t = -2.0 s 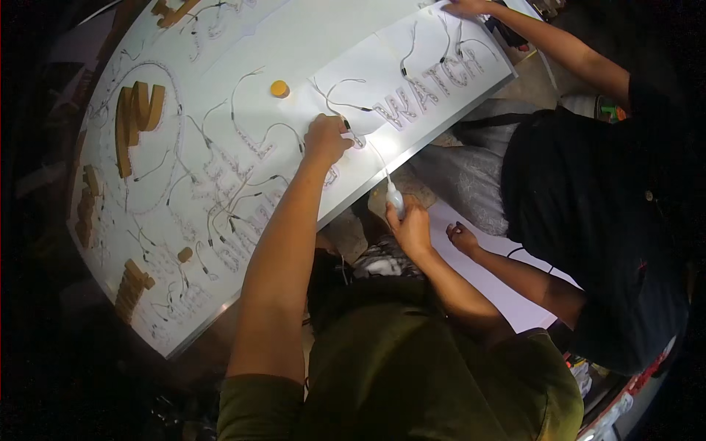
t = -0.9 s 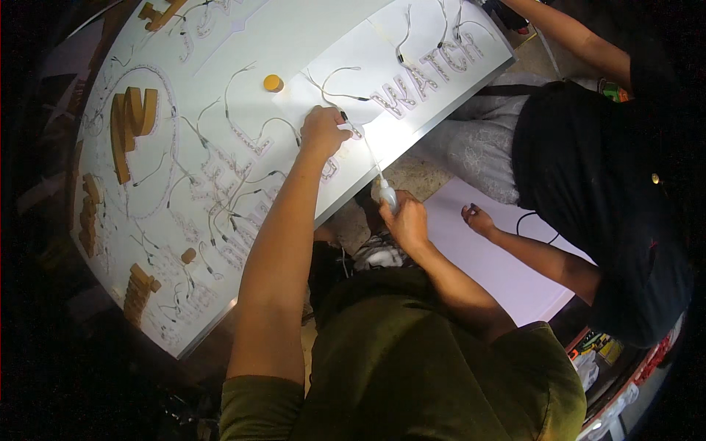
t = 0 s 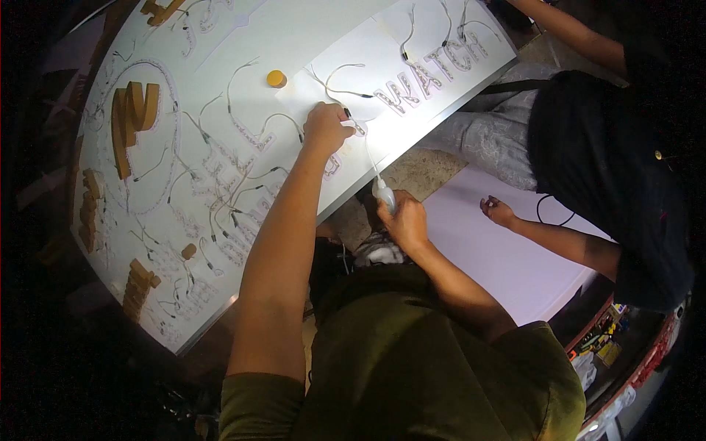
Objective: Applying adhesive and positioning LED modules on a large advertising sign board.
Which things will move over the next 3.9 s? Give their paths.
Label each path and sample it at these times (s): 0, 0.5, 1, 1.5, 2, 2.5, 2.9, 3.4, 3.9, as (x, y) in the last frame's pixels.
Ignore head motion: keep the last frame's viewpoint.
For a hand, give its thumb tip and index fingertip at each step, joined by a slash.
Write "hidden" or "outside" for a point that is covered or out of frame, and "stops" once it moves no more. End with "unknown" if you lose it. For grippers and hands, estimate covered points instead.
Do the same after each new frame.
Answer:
white glue squeeze bottle: (386, 196) (394, 199) (371, 182) (355, 170) stops
left hand: (352, 132)/(341, 120) (353, 132)/(342, 121) (352, 133)/(345, 122) (353, 132)/(344, 121) (352, 132)/(344, 121) (352, 132)/(342, 122) (353, 132)/(343, 123) (350, 132)/(343, 123) (308, 222)/(302, 215)
right hand: (380, 202)/(390, 201) (388, 204)/(396, 201) (372, 189)/(366, 173) (382, 168)/(371, 148) (378, 168)/(365, 133) (378, 168)/(365, 133) (375, 163)/(364, 131) stops

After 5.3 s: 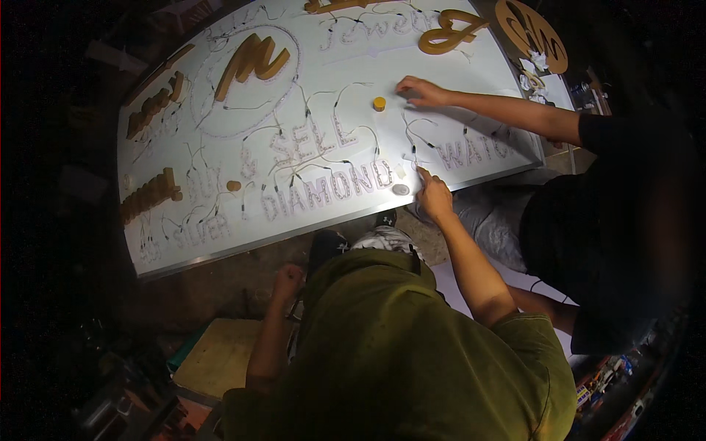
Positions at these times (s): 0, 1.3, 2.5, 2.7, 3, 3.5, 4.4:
white glue squeeze bottle: (400, 190) (358, 228) (278, 228) (277, 222) (281, 218) (291, 223) (280, 181)
left hand: (300, 271)/(299, 271) (300, 295)/(300, 293) (224, 288)/(225, 286) (218, 279)/(218, 276) (200, 264)/(200, 261) (190, 252)/(190, 249) (240, 223)/(242, 214)
right hand: (425, 190)/(421, 167) (367, 232)/(365, 220) (287, 233)/(283, 219) (285, 226)/(283, 213) (287, 224)/(290, 211) (292, 225)/(302, 218) (285, 201)/(297, 191)

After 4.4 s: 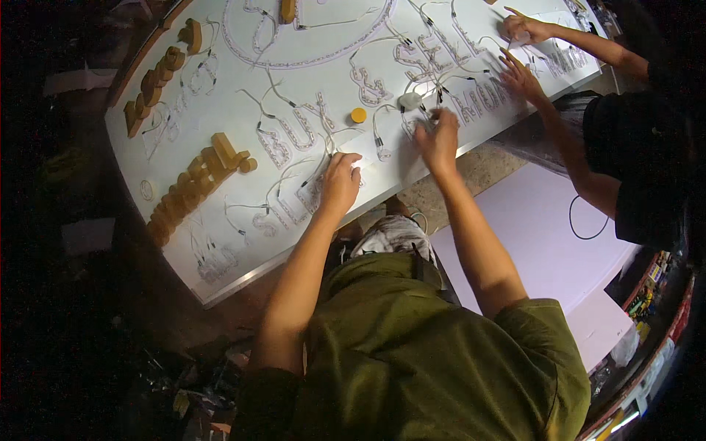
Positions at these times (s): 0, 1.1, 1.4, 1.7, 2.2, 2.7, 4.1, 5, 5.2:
small LED module with wire lead: (384, 154) (370, 135) (374, 132) (374, 132) (374, 132) (374, 132) (375, 132) (393, 150) (390, 150)
left hand: (357, 170)/(358, 157) (370, 156)/(379, 147) (372, 152)/(384, 148) (370, 151)/(386, 148) (369, 149)/(386, 145) (374, 151)/(389, 146) (369, 159)/(375, 148) stops
right hand: (418, 125)/(433, 111) (392, 163)/(392, 159) (384, 157)/(383, 154) (386, 153)/(384, 155) (388, 151)/(388, 158) (381, 149)/(386, 156) (378, 139)/(390, 119) (394, 157)/(399, 147) (394, 165)/(399, 145)

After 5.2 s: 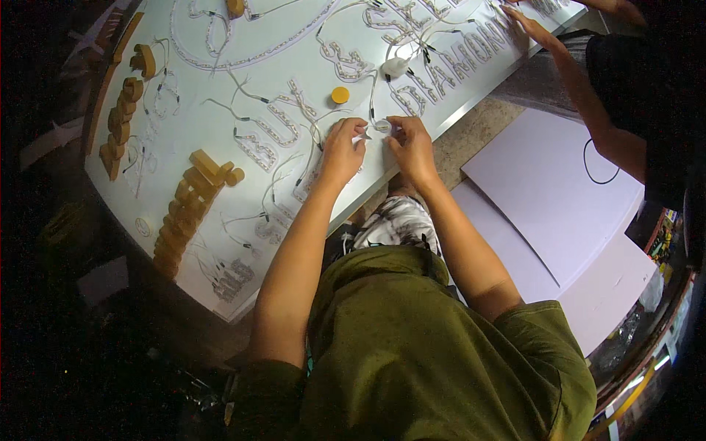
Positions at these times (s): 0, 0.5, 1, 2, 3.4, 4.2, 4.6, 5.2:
white glue squeeze bottle: (395, 67) (395, 67) (395, 67) (395, 67) (395, 67) (395, 67) (405, 69) (417, 82)
right hand: (390, 140)/(391, 118) (389, 138)/(380, 116) (391, 141)/(389, 124) (378, 140)/(386, 133) (377, 140)/(384, 132) (397, 80)/(410, 53) (399, 79)/(405, 63) (406, 90)/(415, 73)

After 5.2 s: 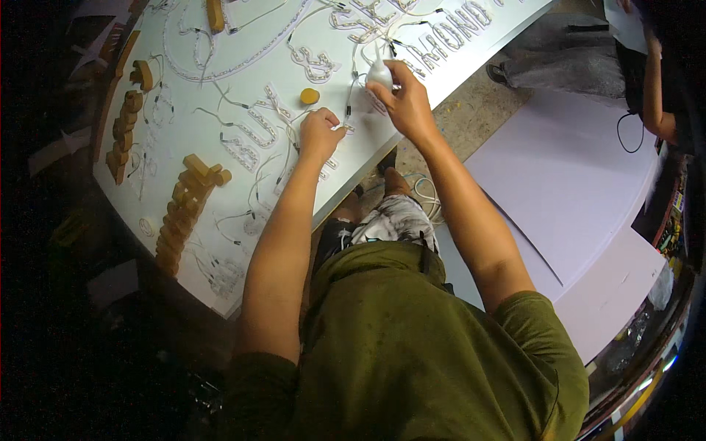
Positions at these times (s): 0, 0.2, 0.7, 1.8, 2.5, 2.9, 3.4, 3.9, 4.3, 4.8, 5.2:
white glue squeeze bottle: (379, 76) (392, 63) (405, 164) (411, 163) (409, 160) (409, 159) (410, 159) (411, 161) (404, 163) (405, 161) (410, 151)
right hand: (371, 85)/(381, 69) (381, 72)/(392, 56) (405, 170)/(406, 155) (411, 170)/(411, 154) (410, 167)/(412, 152) (410, 167)/(411, 152) (412, 165)/(413, 147) (415, 166)/(417, 149) (408, 168)/(408, 151) (411, 166)/(411, 149) (413, 155)/(416, 140)

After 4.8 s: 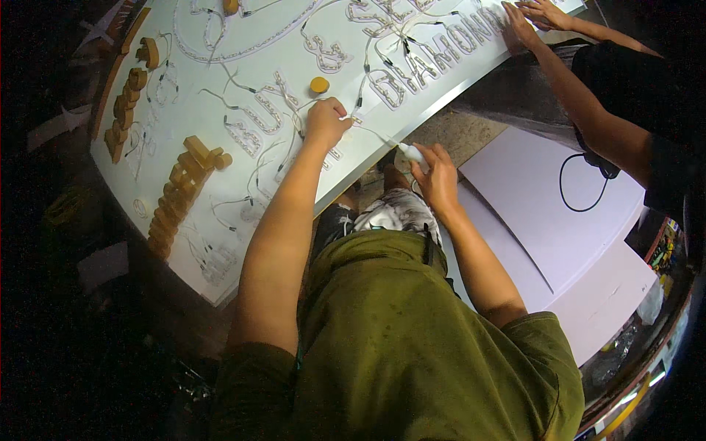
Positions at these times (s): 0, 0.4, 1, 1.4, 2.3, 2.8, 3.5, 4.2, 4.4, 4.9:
white glue squeeze bottle: (415, 155) (422, 146) (391, 124) (385, 115) stops
left hand: (352, 122)/(340, 115) (351, 123)/(340, 116) (352, 122)/(342, 115) (354, 123)/(344, 117) (354, 123)/(343, 117) (353, 122)/(343, 115) (345, 133)/(352, 124) (345, 138)/(353, 124) stops
right hand: (415, 163)/(416, 145) (418, 152)/(422, 138) (399, 135)/(403, 118) (376, 167)/(368, 134) (371, 156)/(361, 122) (372, 155)/(363, 120) (373, 157)/(363, 120) (353, 54)/(353, 50) (357, 78)/(351, 74) (354, 84)/(350, 83)

